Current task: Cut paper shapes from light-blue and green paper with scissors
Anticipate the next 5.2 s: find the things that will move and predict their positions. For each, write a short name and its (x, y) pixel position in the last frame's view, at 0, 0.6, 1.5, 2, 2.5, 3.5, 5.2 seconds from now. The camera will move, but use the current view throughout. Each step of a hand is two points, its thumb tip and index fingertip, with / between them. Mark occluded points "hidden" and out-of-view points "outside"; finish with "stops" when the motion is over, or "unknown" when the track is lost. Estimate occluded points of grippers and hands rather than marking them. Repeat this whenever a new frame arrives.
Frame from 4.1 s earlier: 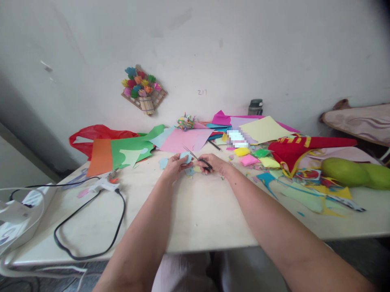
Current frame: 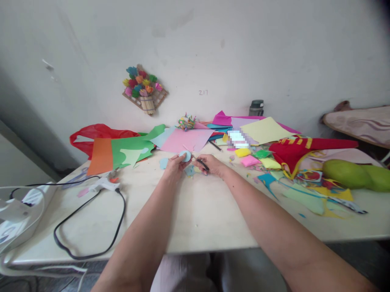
small light-blue paper cutout: (185, 156) (183, 156) (182, 156) (181, 156) (182, 157) (185, 159) (167, 164)
left hand: (186, 154)/(187, 154) (185, 154)/(186, 154) (185, 155)/(186, 154) (185, 154)/(185, 155) (188, 157)/(185, 157) (189, 158)/(189, 158) (164, 158)/(161, 161)
right hand: (192, 164)/(196, 164) (192, 165)/(196, 165) (194, 165)/(197, 166) (194, 167)/(198, 167) (197, 163)/(201, 166) (194, 165)/(201, 168) (202, 165)/(202, 158)

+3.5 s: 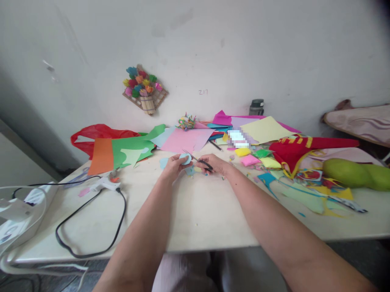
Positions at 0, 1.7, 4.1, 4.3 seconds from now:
black-handled scissors: (198, 161) (201, 156) (202, 151) (202, 151)
small light-blue paper cutout: (185, 158) (167, 164) stops
small pale yellow-green paper cutout: (198, 170) (198, 170) (197, 159) (195, 158)
left hand: (189, 158)/(189, 158) (164, 158)/(161, 161) (196, 162)/(194, 160) (196, 159)/(192, 163)
right hand: (194, 164)/(201, 168) (202, 165)/(202, 158) (200, 161)/(200, 153) (198, 160)/(200, 152)

